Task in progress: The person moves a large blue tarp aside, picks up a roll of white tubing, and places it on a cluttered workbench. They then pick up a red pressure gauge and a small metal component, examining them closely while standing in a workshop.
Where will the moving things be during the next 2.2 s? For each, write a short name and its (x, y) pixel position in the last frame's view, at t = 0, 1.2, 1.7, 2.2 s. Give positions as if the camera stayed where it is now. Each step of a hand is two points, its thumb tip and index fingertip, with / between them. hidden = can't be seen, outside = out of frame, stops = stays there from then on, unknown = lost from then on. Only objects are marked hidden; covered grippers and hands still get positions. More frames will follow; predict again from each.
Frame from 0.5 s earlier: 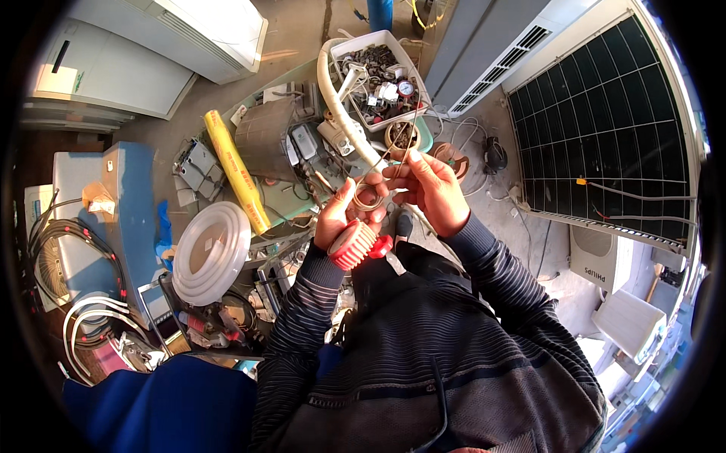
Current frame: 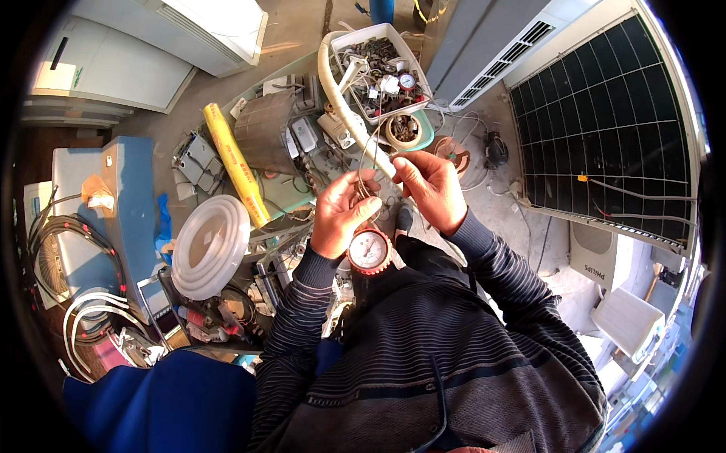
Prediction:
red pressure gauge with coiled copper tube: (369, 250) (391, 270) (386, 262) (389, 283)
left hand: (376, 200)/(374, 173) (410, 230)/(404, 210) (410, 222)/(406, 205) (415, 238)/(419, 229)
right hand: (398, 163)/(393, 165) (413, 177)/(401, 171) (415, 156)/(401, 160) (414, 170)/(402, 170)

